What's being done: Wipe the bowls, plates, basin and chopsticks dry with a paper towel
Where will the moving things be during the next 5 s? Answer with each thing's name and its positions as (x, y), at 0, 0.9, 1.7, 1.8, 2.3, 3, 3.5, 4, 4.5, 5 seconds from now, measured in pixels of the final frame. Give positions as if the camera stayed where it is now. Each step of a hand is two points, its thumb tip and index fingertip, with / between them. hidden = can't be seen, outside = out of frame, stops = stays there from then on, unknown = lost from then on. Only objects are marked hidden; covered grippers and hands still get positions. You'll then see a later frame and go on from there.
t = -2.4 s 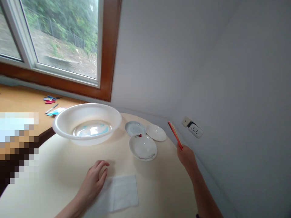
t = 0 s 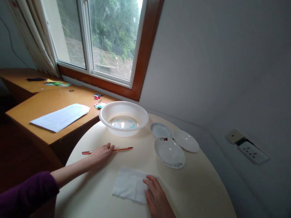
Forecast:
white paper towel: (133, 185) (133, 185) (138, 189) (142, 193) (220, 188) (171, 166) (166, 159) (167, 158) (165, 160) (209, 168)
white bowl with red flower: (169, 153) (169, 153) (169, 153) (169, 153) (169, 153) (169, 153) (169, 153) (169, 153) (169, 153) (173, 158)
left hand: (108, 153)/(112, 152) (112, 148)/(111, 151) (111, 150)/(111, 154) (111, 151)/(112, 154) (113, 149)/(112, 153) (131, 163)/(130, 167) (159, 154)/(157, 158) (161, 156)/(159, 157) (159, 158)/(159, 156) (163, 160)/(164, 157)
right hand: (148, 192)/(142, 182) (155, 185)/(153, 175) (154, 187)/(154, 183) (157, 185)/(157, 184) (229, 183)/(223, 178) (171, 180)/(166, 173) (167, 169)/(162, 158) (164, 165)/(160, 160) (166, 167)/(161, 162) (220, 173)/(214, 167)

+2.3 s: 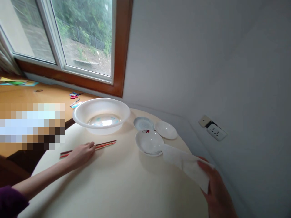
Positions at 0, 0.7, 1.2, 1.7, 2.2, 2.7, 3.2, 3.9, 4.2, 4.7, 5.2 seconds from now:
white paper towel: (187, 165) (149, 155) (146, 150) (148, 148) (145, 150) (182, 150) (182, 152) (181, 153) (180, 154) (180, 153) (185, 147)
blue-grey patterned plate: (144, 124) (144, 124) (144, 124) (144, 124) (144, 124) (144, 124) (144, 124) (144, 124) (144, 124) (139, 121) (131, 131)
white bowl with red flower: (150, 143) (150, 143) (150, 143) (150, 143) (150, 143) (153, 147) (154, 149) (157, 151) stops
left hand: (93, 149)/(93, 153) (112, 160)/(111, 164) (140, 146)/(139, 150) (142, 148)/(142, 149) (141, 149)/(141, 148) (145, 151)/(146, 148) (146, 153)/(146, 149) (139, 134)/(138, 128) (139, 131)/(139, 131) (141, 127)/(139, 129) unknown
right hand: (195, 160)/(192, 156) (150, 168)/(146, 162) (148, 158)/(143, 149) (146, 155)/(142, 152) (146, 157)/(142, 153) (191, 153)/(187, 149) (190, 154)/(187, 151) (189, 155)/(186, 151) (189, 155)/(186, 151) (188, 155)/(185, 150) (189, 150)/(184, 141)

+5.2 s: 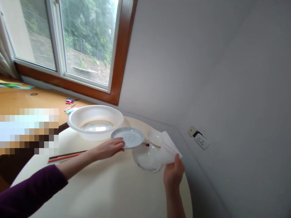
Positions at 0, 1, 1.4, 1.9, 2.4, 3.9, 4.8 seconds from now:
white paper towel: (168, 150) (116, 200) outside (93, 206) (93, 189) (112, 179) (114, 170)
blue-grey patterned plate: (123, 137) (71, 189) (76, 189) (84, 189) (94, 173) (96, 174) (96, 164)
right hand: (172, 154)/(169, 146) (129, 187)/(121, 182) outside (95, 212)/outside (87, 203)/(86, 205) (108, 177)/(109, 186) (111, 166)/(108, 181)

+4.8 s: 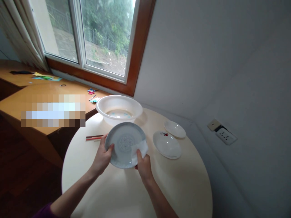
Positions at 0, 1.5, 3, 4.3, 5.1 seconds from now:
white paper towel: (140, 152) (126, 147) (173, 134) (138, 145) (142, 145)
blue-grey patterned plate: (126, 145) (131, 164) (131, 138) (135, 141) (135, 142)
left hand: (115, 141)/(111, 133) (122, 144)/(124, 139) (126, 134)/(128, 134) (125, 130)/(128, 127) (124, 132)/(126, 130)
right hand: (137, 148)/(135, 160) (130, 154)/(124, 151) (170, 135)/(171, 136) (128, 157)/(134, 143) (140, 153)/(141, 144)

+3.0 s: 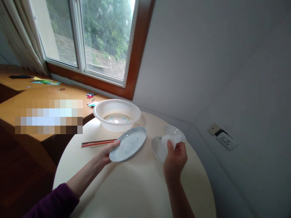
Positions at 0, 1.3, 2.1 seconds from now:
white paper towel: (171, 140) (136, 152) (140, 152)
left hand: (123, 140)/(125, 140) (122, 137)/(125, 133) (121, 138)/(123, 135)
right hand: (168, 141)/(170, 143) (125, 166)/(131, 149) (137, 161)/(138, 151)

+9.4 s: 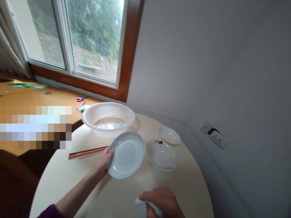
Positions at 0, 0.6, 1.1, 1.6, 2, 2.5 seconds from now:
white paper towel: (145, 208) (168, 178) (180, 193) stops
blue-grey patterned plate: (127, 155) (127, 152) (139, 142) (142, 138) (143, 138) hidden
white bowl with red flower: (161, 155) (163, 157) (173, 170) stops
left hand: (115, 150)/(117, 147) (119, 156)/(120, 151) (131, 147)/(133, 141) (137, 135)/(137, 136) (137, 138)/(135, 136) unknown
right hand: (152, 197)/(143, 196) (166, 174)/(164, 171) (176, 188)/(176, 187) stops

